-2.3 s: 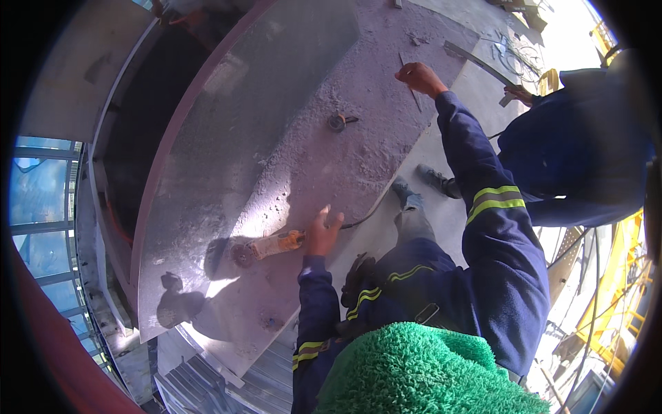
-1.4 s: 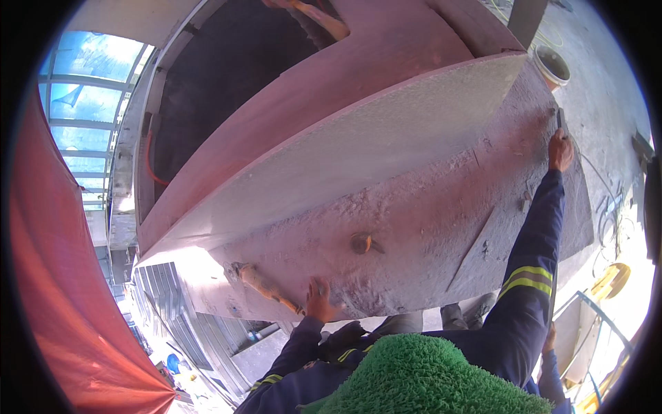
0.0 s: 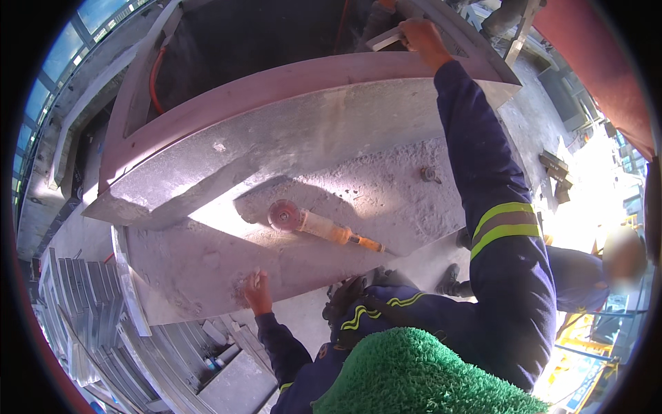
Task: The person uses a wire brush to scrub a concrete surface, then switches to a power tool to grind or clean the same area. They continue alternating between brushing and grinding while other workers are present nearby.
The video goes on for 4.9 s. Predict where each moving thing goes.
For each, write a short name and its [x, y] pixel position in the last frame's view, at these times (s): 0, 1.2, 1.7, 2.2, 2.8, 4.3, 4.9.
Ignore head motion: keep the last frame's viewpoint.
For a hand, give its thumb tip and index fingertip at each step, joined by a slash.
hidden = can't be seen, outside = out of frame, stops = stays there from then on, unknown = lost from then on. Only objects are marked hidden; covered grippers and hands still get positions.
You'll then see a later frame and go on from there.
short grey stone strip: [387, 38] [321, 16] [347, 64] [363, 47] [387, 25] hidden hidden
left hand: [263, 273]/[257, 269] [280, 287]/[270, 281] [278, 280]/[269, 275] [274, 281]/[265, 276] [272, 279]/[264, 275] [312, 296]/[300, 292] [382, 246]/[367, 239]
right hand: [398, 36]/[403, 38] [357, 25]/[354, 8] [362, 57]/[355, 43] [336, 13]/outside [407, 49]/[412, 39] [343, 261]/[337, 255] [443, 240]/[441, 233]

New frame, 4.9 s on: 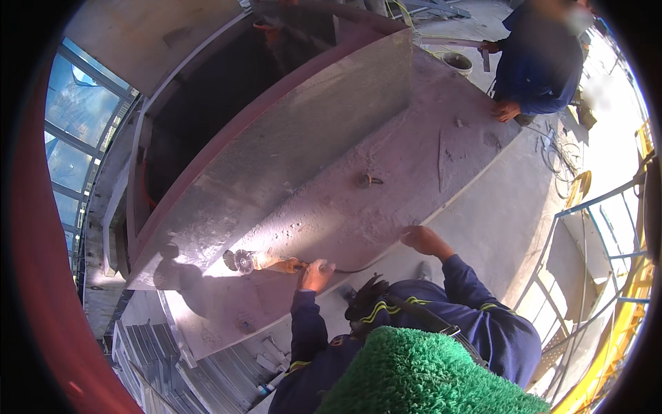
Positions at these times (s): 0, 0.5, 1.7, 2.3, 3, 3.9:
orange angle grinder: [271, 263] [269, 263] [279, 264] [283, 263] [353, 211] [506, 199]
left hand: [333, 266]/[325, 262] [351, 256]/[333, 253] [283, 260]/[271, 268] [278, 250]/[285, 253] [379, 207]/[342, 205] [446, 234]/[433, 222]
right hand: [405, 242]/[405, 234] [446, 203]/[457, 185] [443, 223]/[455, 197] [415, 255]/[420, 235] [410, 233]/[415, 217] [502, 256]/[504, 256]

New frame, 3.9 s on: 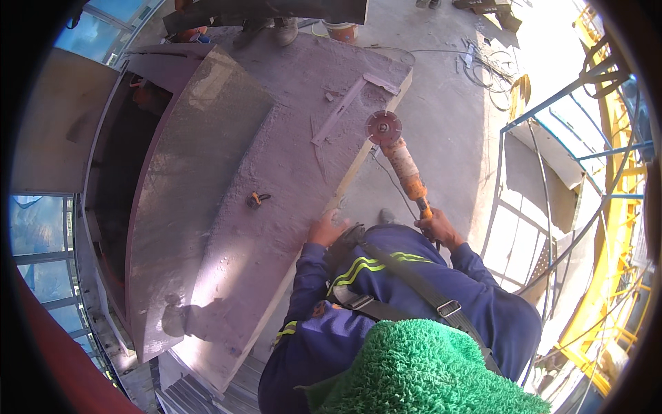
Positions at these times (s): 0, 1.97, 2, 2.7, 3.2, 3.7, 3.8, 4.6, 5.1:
orange angle grinder: [401, 162] [378, 171] [378, 172] [369, 171] [364, 170] [364, 164] [359, 159] [350, 112] [330, 110]
L-shaped metal try square: [343, 106] [292, 176] stops
left hand: [348, 221]/[335, 211] [292, 232]/[277, 225] [292, 232]/[277, 225] [296, 228]/[281, 221] [311, 229]/[284, 220] unknown
right hand: [418, 224]/[422, 221] [395, 223]/[401, 224] [395, 224]/[401, 225] [391, 222]/[396, 223] [394, 220]/[400, 220] [392, 215]/[398, 216] [390, 209]/[396, 208] [386, 157]/[390, 154] [371, 146]/[377, 145]

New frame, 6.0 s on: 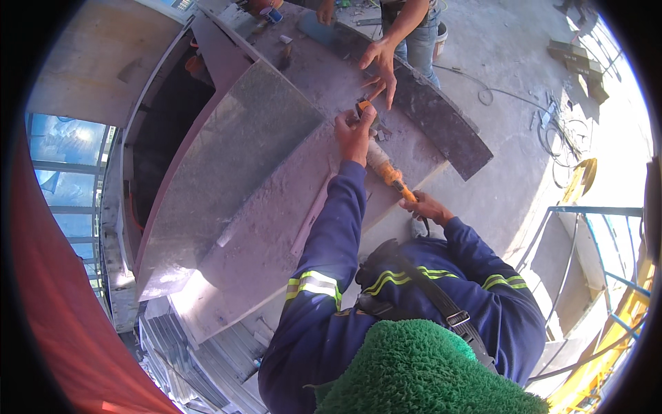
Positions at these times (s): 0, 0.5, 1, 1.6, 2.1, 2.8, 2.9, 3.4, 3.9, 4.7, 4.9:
orange and black tape measure: [363, 108] [380, 103] hidden hidden hidden hidden hidden hidden hidden hidden hidden
left hand: [370, 109]/[356, 112] [380, 104]/[368, 106] [311, 197]/[292, 196] [341, 232]/[317, 219] [452, 227]/[455, 217] [590, 219]/[587, 200] [571, 178]/[559, 164] [528, 121]/[516, 123] [484, 106]/[477, 111] [394, 50]/[385, 56] [386, 53]/[376, 59]
right hand: [402, 202]/[407, 203] [402, 201]/[406, 201] [411, 197]/[413, 197] [428, 215]/[444, 200] [531, 244]/[528, 237] [593, 201]/[573, 187] [600, 180]/[579, 167] [560, 177]/[558, 181] [532, 92]/[532, 98] [391, 10]/[392, 13] [343, 3]/[339, 4]

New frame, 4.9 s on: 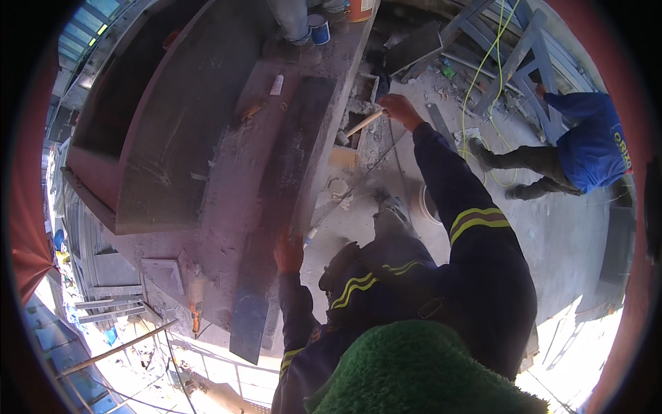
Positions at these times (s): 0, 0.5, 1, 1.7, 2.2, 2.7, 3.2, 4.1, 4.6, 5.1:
wide yellow paintbrush: hidden hidden hidden hidden hidden hidden hidden [314, 373] outside outside
left hand: [299, 233]/[289, 224] [316, 252]/[300, 256] [400, 267]/[396, 278] [392, 249]/[389, 260] [385, 243]/[381, 255] [392, 247]/[390, 260] [364, 255]/[360, 263] [339, 356]/[331, 349] outside outside/[240, 406]
right hand: [380, 109]/[377, 104] [299, 18]/[296, 13] [282, 33]/[277, 28] [273, 38]/[265, 33] [265, 39]/[254, 33] [262, 35]/[250, 27] [295, 9]/outside [325, 380]/[296, 366] [246, 398]/[249, 400] [225, 324]/[212, 309]

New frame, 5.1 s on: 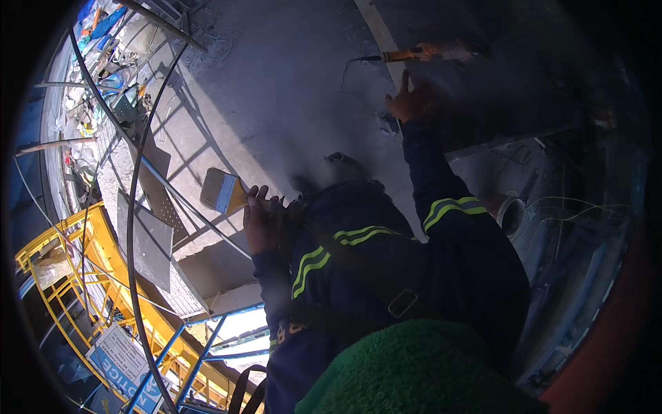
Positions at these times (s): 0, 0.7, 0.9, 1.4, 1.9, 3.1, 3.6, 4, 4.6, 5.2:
wide yellow paintbrush: [230, 195] [229, 9] outside outside hidden [575, 19] [579, 27] hidden outside outside
left hand: [250, 198]/[257, 188] [238, 20]/[247, 24] outside outside outside outside outside outside outside outside
right hand: [390, 93]/[410, 71] [391, 39]/[408, 33] [362, 36]/[376, 28] outside unknown

